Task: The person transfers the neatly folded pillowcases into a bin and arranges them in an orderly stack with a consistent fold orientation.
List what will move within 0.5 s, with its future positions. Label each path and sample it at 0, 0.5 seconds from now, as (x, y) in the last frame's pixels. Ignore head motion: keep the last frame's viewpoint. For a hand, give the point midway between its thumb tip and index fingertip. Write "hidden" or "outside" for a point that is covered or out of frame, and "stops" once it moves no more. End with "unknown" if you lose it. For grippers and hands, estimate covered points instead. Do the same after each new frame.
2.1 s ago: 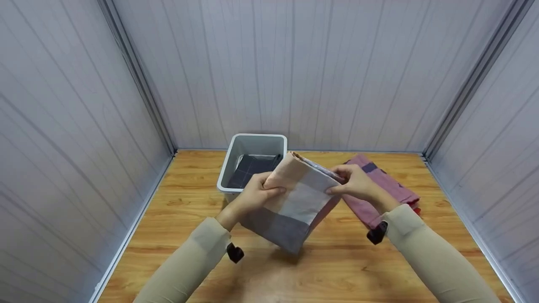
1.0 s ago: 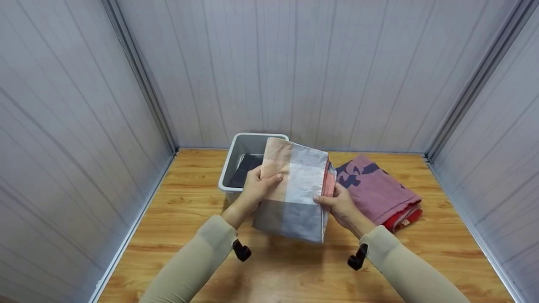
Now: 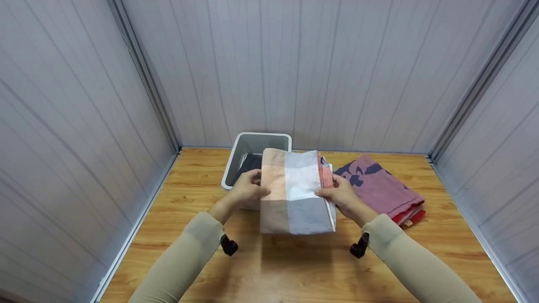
folded peach and grey checked pillowcase: (297, 191) (287, 186)

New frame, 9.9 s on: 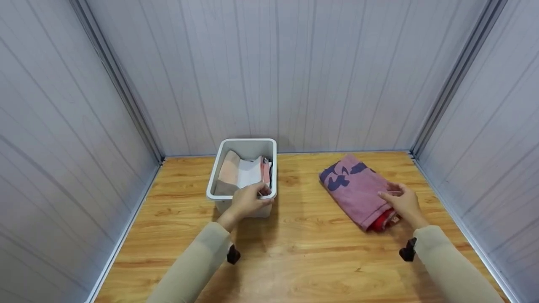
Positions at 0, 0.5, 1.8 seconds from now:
right hand: (380, 185) (385, 177) (393, 194)

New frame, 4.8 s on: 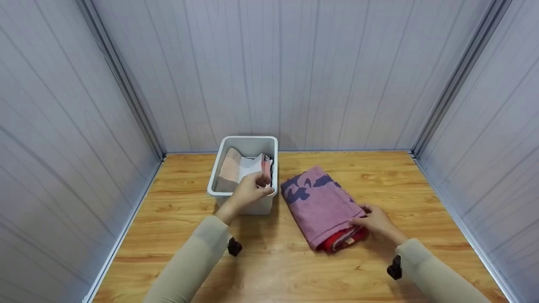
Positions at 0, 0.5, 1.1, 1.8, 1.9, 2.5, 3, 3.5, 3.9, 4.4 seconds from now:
left hand: (270, 185) (285, 182) (303, 206) (298, 212) (298, 212) (296, 210) stops
right hand: (349, 213) (352, 202) (348, 194) (345, 193) (344, 193) (343, 198) (340, 205) (337, 209) stops

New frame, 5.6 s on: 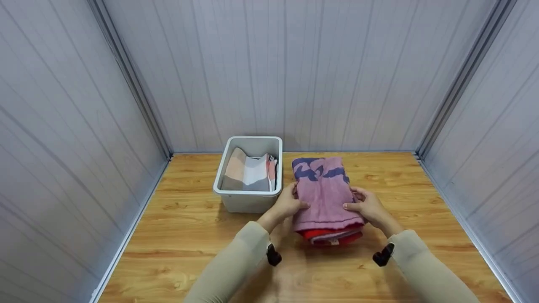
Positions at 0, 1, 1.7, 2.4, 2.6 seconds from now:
folded pink patterned pillowcase with red layers: (326, 199) (320, 187) (311, 181) (301, 176) (298, 175)
left hand: (303, 192) (298, 180) (289, 174) (278, 169) (275, 167)
right hand: (340, 195) (336, 183) (329, 178) (319, 173) (316, 172)

